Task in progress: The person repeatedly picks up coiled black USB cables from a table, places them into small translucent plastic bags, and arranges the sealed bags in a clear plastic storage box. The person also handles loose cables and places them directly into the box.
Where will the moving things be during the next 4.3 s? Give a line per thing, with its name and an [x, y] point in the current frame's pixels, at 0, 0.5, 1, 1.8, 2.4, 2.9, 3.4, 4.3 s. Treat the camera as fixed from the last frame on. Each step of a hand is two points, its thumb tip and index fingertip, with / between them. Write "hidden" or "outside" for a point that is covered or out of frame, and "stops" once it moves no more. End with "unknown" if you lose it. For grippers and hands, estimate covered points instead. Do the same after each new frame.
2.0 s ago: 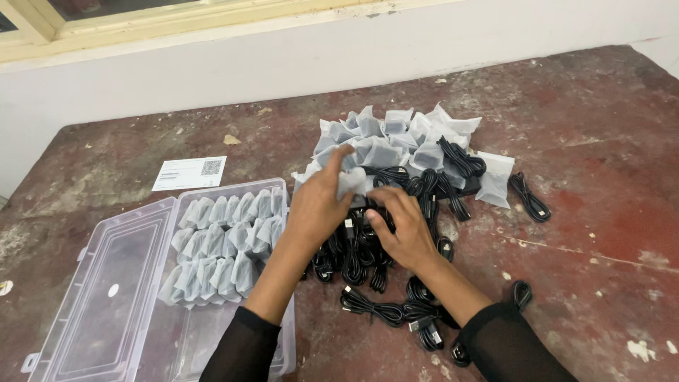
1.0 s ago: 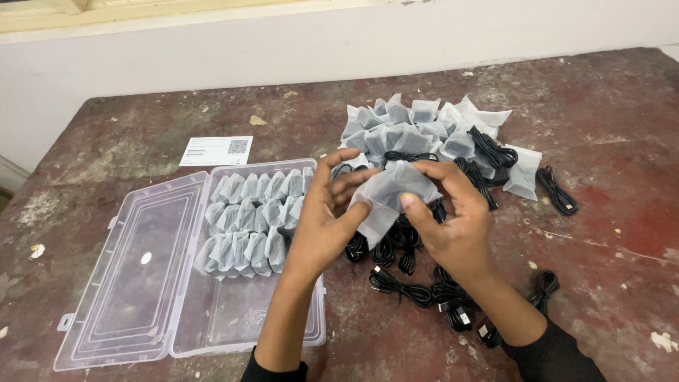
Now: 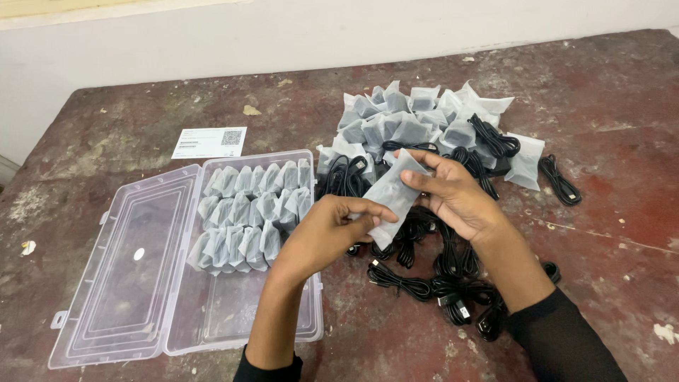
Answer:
small translucent bag with black item: [395, 197] [396, 199] [394, 203] [396, 186] [402, 174] [402, 175] [382, 177] [305, 218]
left hand: [382, 217]/[396, 217] [379, 247]/[385, 228] [383, 229]/[402, 222] [383, 204]/[400, 191] [386, 206]/[392, 200] [391, 214]/[410, 221] [384, 202]/[361, 152] [298, 235]/[285, 235]
right hand: [407, 175]/[396, 156] [412, 176]/[406, 150] [399, 193]/[397, 177] [392, 200]/[399, 172] [403, 188]/[415, 166] [403, 188]/[412, 163] [404, 194]/[395, 167] [340, 248]/[331, 238]

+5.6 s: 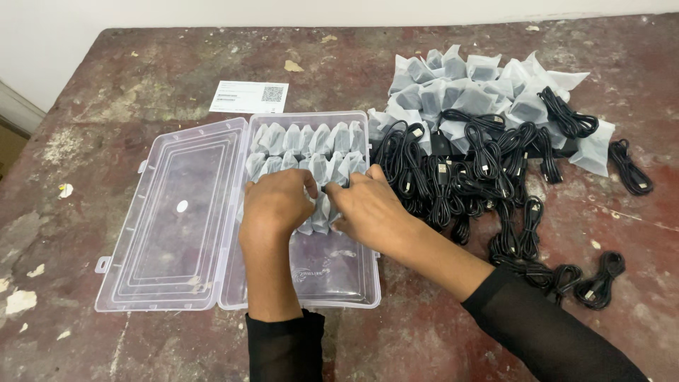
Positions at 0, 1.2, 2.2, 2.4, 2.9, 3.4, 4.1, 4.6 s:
small translucent bag with black item: [320, 210] [340, 211] [332, 205] stops
translucent bag with recycling mark: hidden [419, 128] hidden hidden [429, 132] [443, 124] [466, 116] [470, 105]
left hand: [298, 204]/[310, 197] [332, 225]/[353, 197] [415, 154]/[415, 116] [412, 155]/[414, 107] [402, 136]/[413, 100] [434, 141]/[422, 113] [445, 140]/[433, 105] [461, 139]/[443, 103]
right hand: [336, 228]/[335, 198] [382, 216]/[380, 201] [428, 143]/[421, 122] [429, 144]/[424, 123] [440, 120]/[440, 112] [464, 109]/[461, 104] [488, 87]/[480, 89] [502, 73]/[486, 68]

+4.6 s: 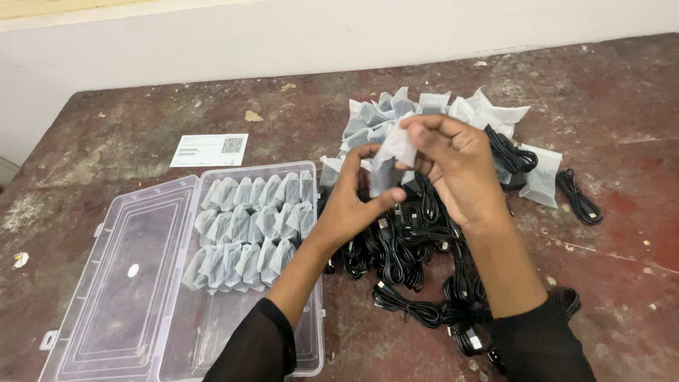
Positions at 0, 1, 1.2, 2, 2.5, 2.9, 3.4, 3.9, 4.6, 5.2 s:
translucent bag with recycling mark: [390, 161] [418, 172] [424, 176] [418, 184] [414, 173] [354, 184] [290, 248] [287, 257] [297, 260] [294, 263]
left hand: [396, 189]/[379, 153] [415, 216]/[417, 179] [420, 220]/[422, 179] [413, 207]/[407, 169] [413, 200]/[405, 151] [356, 211]/[338, 181] [313, 266]/[282, 242] [313, 271]/[284, 237] [304, 277]/[295, 244] [299, 279]/[293, 254]
right hand: [417, 129]/[405, 123] [431, 139]/[432, 141] [432, 137]/[431, 143] [410, 159]/[404, 161] [401, 164]/[394, 163] [371, 186]/[370, 188] [304, 254]/[288, 218] [302, 272]/[287, 231] [303, 270]/[298, 240] [300, 271]/[298, 246]

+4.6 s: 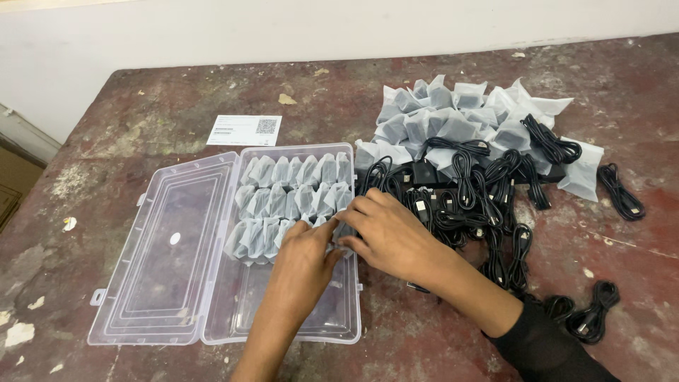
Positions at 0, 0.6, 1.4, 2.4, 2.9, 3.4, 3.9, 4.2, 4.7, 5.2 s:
coiled black USB cable: [442, 288] [442, 288] [442, 288] [442, 288] [442, 288] [442, 288] [441, 281] [440, 277] [431, 273] [439, 273]
left hand: [342, 252]/[334, 220] [337, 253]/[332, 229] [340, 259]/[346, 214] [333, 255]/[337, 221] [331, 242]/[332, 232] [329, 256]/[345, 217] [430, 296]/[442, 264] [428, 296]/[433, 272] [427, 283]/[423, 252] [438, 289]/[438, 254]
right hand: [343, 244]/[339, 215] [340, 245]/[338, 221] [362, 217]/[351, 191] [353, 225]/[346, 203] [352, 230]/[345, 205] [357, 219]/[351, 199] [450, 255]/[445, 245] [450, 284]/[440, 265] [447, 296]/[443, 279] [459, 288]/[454, 277]

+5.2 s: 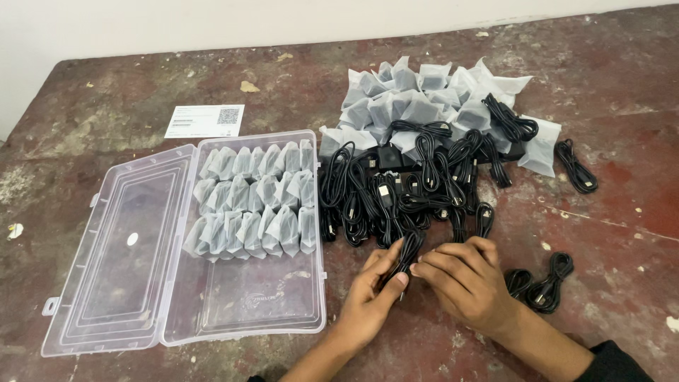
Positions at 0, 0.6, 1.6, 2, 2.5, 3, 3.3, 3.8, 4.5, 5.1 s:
coiled black USB cable: [405, 260] [412, 263] [316, 258] [303, 274] [312, 285] [334, 281] [337, 279] [333, 275] [320, 235] [320, 235]
coiled black USB cable: hidden hidden hidden [470, 278] [470, 278] [470, 278] [470, 278] [470, 278] [470, 278] [461, 266]
clear plastic storage box with hinged lid: [250, 235] [250, 235] [250, 235] [250, 235] [250, 235] [265, 233] [271, 234] [270, 231] [263, 239] [261, 207]
left hand: [405, 276]/[406, 241] [402, 273]/[402, 254] [314, 259]/[306, 202] [296, 265]/[295, 247] [307, 273]/[299, 258] [329, 276]/[318, 255] [329, 279]/[321, 250] [323, 280]/[311, 264] [398, 301]/[382, 283] [394, 263]/[378, 267]
right hand: [425, 274]/[419, 264] [421, 274]/[424, 259] [413, 261]/[410, 252] [368, 282]/[362, 271] [329, 326]/[314, 295] [350, 327]/[344, 298] [354, 323]/[349, 295] [350, 318]/[338, 282] [398, 308]/[391, 285] [449, 255]/[458, 232]

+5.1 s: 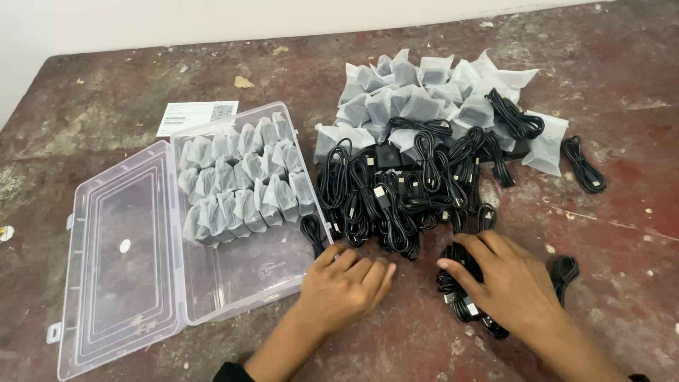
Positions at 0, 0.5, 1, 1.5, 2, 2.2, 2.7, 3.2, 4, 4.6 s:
coiled black USB cable: [463, 273] [459, 279] [443, 262] [425, 289] [303, 253] [292, 255] [300, 254] stops
left hand: [392, 270]/[375, 274] [430, 302]/[423, 258] [424, 303]/[416, 286] [404, 302]/[408, 267] [295, 234]/[308, 219] [286, 242]/[295, 227] [288, 249]/[292, 238] [290, 256]/[289, 238] [287, 253]/[294, 249] [285, 250]/[294, 246]
right hand: [450, 262]/[459, 237] [453, 294]/[437, 259] [444, 276]/[442, 246] [431, 299]/[433, 277] [326, 273]/[322, 250] [316, 269]/[302, 253] [332, 254]/[322, 236] stops

